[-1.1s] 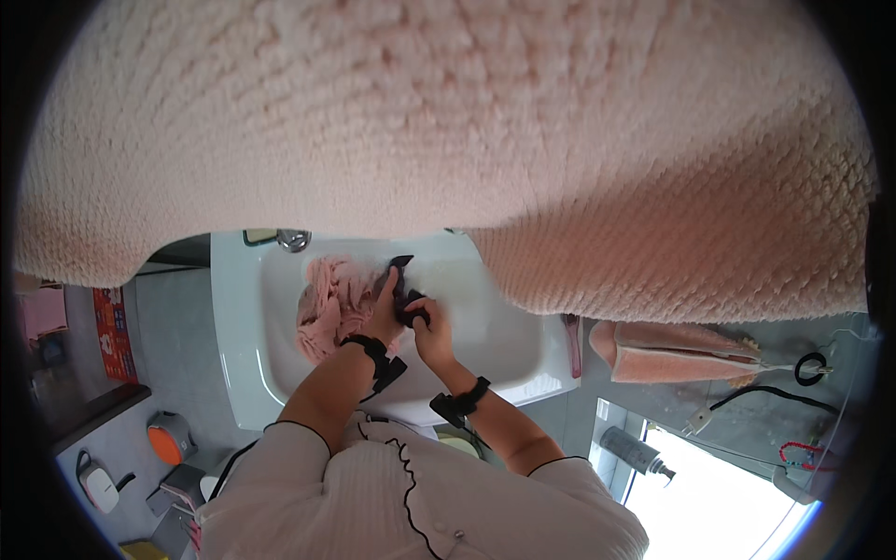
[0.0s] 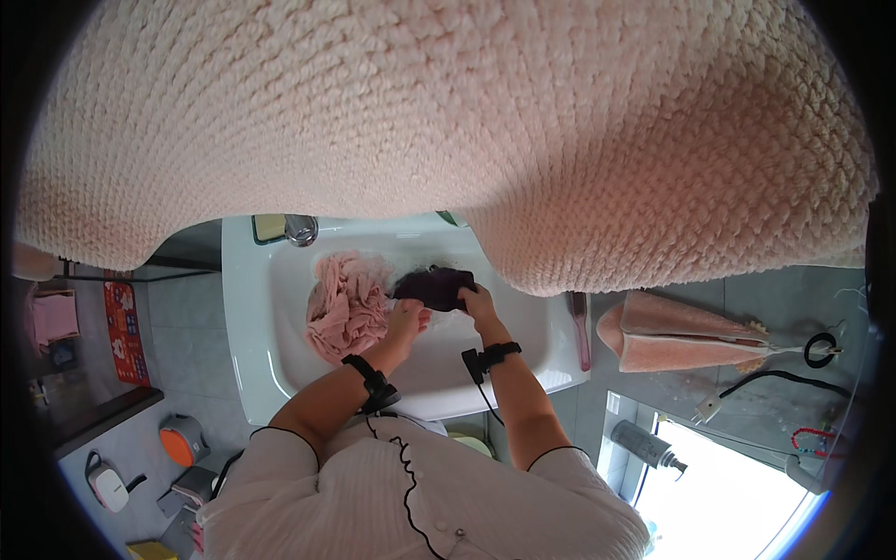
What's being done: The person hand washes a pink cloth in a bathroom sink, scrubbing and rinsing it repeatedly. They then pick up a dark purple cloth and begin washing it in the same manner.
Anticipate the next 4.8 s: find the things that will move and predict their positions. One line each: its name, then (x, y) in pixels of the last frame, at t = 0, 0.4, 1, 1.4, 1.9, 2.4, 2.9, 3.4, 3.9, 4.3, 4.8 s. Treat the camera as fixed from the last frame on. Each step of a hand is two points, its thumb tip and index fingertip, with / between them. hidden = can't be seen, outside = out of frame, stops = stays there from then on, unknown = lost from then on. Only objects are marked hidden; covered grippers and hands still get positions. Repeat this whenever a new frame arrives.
dark purple cloth: (435, 288) (425, 291) (426, 314) (404, 282) (420, 308) (431, 285) (414, 296) (426, 296) (420, 289) (436, 322) (432, 335)
left hand: (420, 302)/(420, 303) (401, 284)/(394, 291) (422, 281)/(431, 286) (397, 278)/(384, 277) (402, 278)/(422, 290) (411, 279)/(415, 283) (391, 278)/(405, 284) (422, 281)/(427, 284) (404, 285)/(396, 294) (431, 286)/(442, 290) (442, 300)/(445, 303)
right hand: (457, 294)/(459, 285) (445, 301)/(454, 281) (425, 280)/(429, 281) (431, 299)/(426, 282) (420, 301)/(423, 290) (450, 271)/(461, 266) (425, 300)/(425, 287) (434, 280)/(435, 280) (439, 297)/(441, 277) (439, 305)/(441, 300) (434, 302)/(435, 301)

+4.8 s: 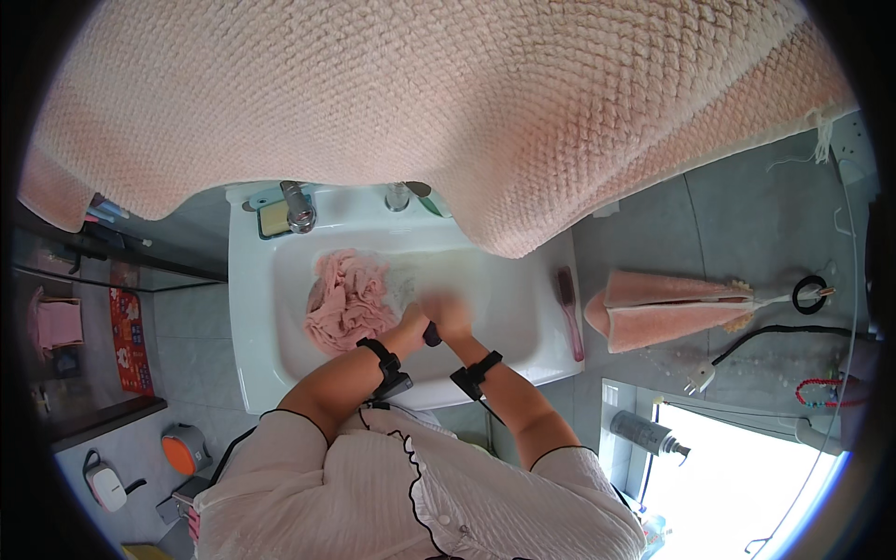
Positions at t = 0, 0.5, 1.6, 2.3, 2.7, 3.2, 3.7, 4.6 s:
dark purple cloth: (431, 330) (419, 335) (455, 331) (453, 345) (454, 349) (438, 343) (439, 343) (447, 343)
wet pink cloth: (349, 300) (349, 300) (349, 300) (335, 309) (341, 313) (338, 322) (332, 335) (344, 328)
left hand: (440, 294)/(443, 298) (413, 312)/(416, 318) (415, 341)/(413, 311) (324, 323)/(317, 314) (336, 332)/(329, 320) (361, 310)/(377, 285) (304, 347)/(316, 323) (380, 306)/(373, 292)
right hand: (433, 298)/(435, 299) (421, 307)/(411, 287) (453, 329)/(461, 319) (453, 348)/(464, 339) (455, 357)/(468, 343) (436, 355)/(450, 341) (438, 356)/(451, 341) (444, 356)/(458, 340)

